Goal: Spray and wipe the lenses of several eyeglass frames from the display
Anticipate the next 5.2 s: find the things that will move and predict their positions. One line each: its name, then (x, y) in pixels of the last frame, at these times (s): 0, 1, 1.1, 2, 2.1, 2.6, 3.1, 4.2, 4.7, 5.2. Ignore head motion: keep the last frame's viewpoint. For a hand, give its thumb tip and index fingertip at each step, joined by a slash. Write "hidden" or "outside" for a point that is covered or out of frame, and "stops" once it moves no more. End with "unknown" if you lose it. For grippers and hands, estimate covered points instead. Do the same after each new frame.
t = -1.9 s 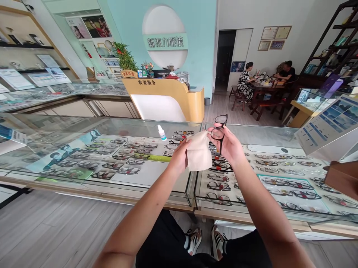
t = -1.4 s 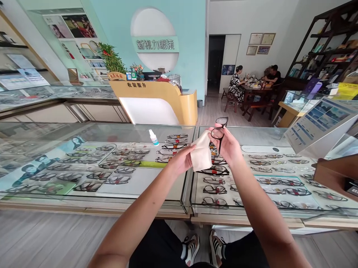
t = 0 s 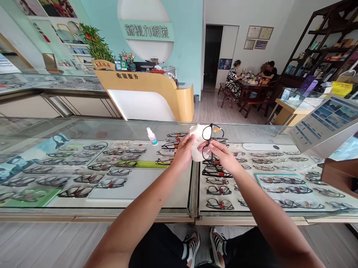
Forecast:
black round-rimmed eyeglasses: (209, 143) (208, 144) (208, 143) (206, 148) stops
beige cleaning cloth: (197, 141) (203, 138) (203, 137) (199, 143) (198, 143) (197, 144) (199, 145) (198, 147) stops
left hand: (195, 133)/(198, 133) (199, 137)/(207, 138) (199, 137)/(207, 137) (207, 144)/(210, 147) (207, 144)/(209, 148) (208, 144)/(201, 149) (199, 136)/(199, 148) (209, 145)/(201, 146) (200, 142)/(199, 148) (208, 145)/(200, 148)
right hand: (208, 144)/(202, 151) (206, 145)/(201, 153) (206, 145)/(201, 154) (203, 150)/(200, 160) (203, 151)/(199, 160) (202, 152)/(199, 165) (205, 151)/(200, 162) (205, 150)/(204, 165) (208, 149)/(206, 163) (204, 152)/(202, 165)

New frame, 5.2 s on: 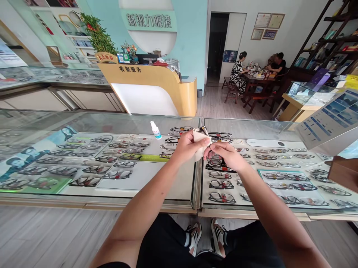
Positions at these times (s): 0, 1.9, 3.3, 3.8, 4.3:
black round-rimmed eyeglasses: (210, 144) (219, 131) stops
beige cleaning cloth: (201, 141) (212, 152) stops
left hand: (213, 139)/(204, 142) (212, 138)/(216, 143) (224, 153)/(218, 146) (223, 144)/(217, 143) (215, 142)/(216, 148)
right hand: (209, 145)/(206, 159) (222, 133)/(211, 139) (221, 133)/(208, 137) (220, 133)/(204, 134) (222, 131)/(207, 134)

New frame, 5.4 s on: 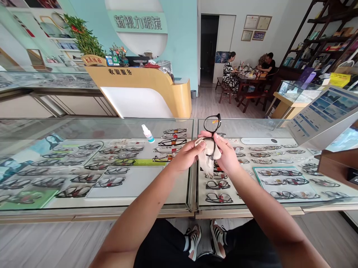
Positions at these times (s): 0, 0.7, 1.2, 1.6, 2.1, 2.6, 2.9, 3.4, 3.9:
black round-rimmed eyeglasses: (211, 134) (209, 135) (210, 135) (212, 134) (223, 129) (213, 141) (212, 143) (208, 142) (206, 141)
beige cleaning cloth: (207, 155) (203, 156) (206, 156) (196, 151) (185, 145) (189, 141) (189, 144) stops
left hand: (206, 143)/(209, 149) (205, 139)/(208, 149) (213, 153)/(211, 154) unknown
right hand: (213, 133)/(200, 137) (209, 138)/(195, 140) (213, 135)/(201, 140) (213, 134)/(202, 139) (226, 126)/(217, 135) (215, 139)/(211, 152) (212, 143)/(209, 157) (214, 146)/(209, 146) (218, 145)/(212, 138)

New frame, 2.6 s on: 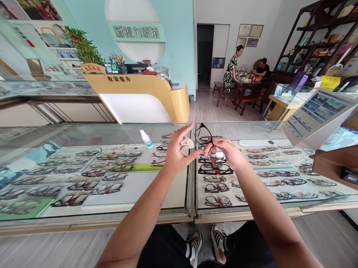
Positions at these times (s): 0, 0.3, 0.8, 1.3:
right hand: (211, 141)/(208, 154) (209, 146)/(206, 160) (211, 149)/(206, 149) (215, 148)/(209, 141)

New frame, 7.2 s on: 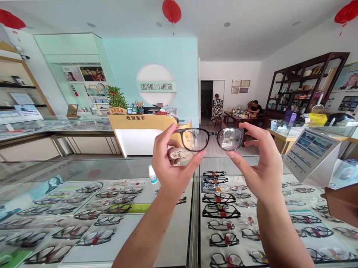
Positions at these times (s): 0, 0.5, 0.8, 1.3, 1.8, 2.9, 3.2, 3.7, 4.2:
left hand: (203, 150)/(177, 126) (206, 148)/(184, 128) (203, 146)/(184, 126) (201, 144)/(183, 124) (201, 144)/(181, 123) (198, 143)/(179, 125) (201, 145)/(182, 125) stops
right hand: (228, 151)/(240, 123) (228, 148)/(235, 120) (230, 148)/(236, 121) (232, 148)/(236, 123) (238, 147)/(244, 124) (234, 150)/(237, 141) (231, 152)/(239, 127) (233, 150)/(240, 130) (234, 148)/(239, 128)

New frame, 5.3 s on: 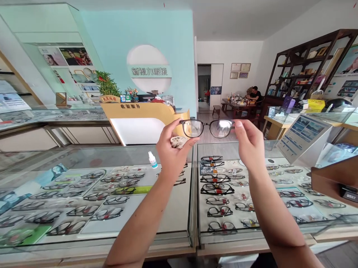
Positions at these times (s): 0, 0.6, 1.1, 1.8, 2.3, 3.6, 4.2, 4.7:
black round-rimmed eyeglasses: (207, 127) (203, 152) (203, 153) (205, 154) (204, 156) (203, 156) (189, 162) (175, 190)
beige cleaning cloth: (178, 142) (183, 162) (184, 161) (186, 161) (190, 164) (195, 167) (176, 163) (166, 190)
left hand: (198, 137)/(181, 120) (196, 158)/(184, 145) (197, 159)/(185, 145) (199, 160)/(189, 146) (203, 164)/(197, 148) (207, 164)/(205, 164) (185, 167)/(183, 166) (169, 195)/(169, 196)
right hand: (236, 122)/(230, 127) (221, 148)/(218, 149) (221, 149)/(218, 151) (223, 151)/(216, 155) (212, 157)/(209, 158) (205, 160)/(203, 162) (218, 151)/(216, 154) (220, 149)/(229, 160)

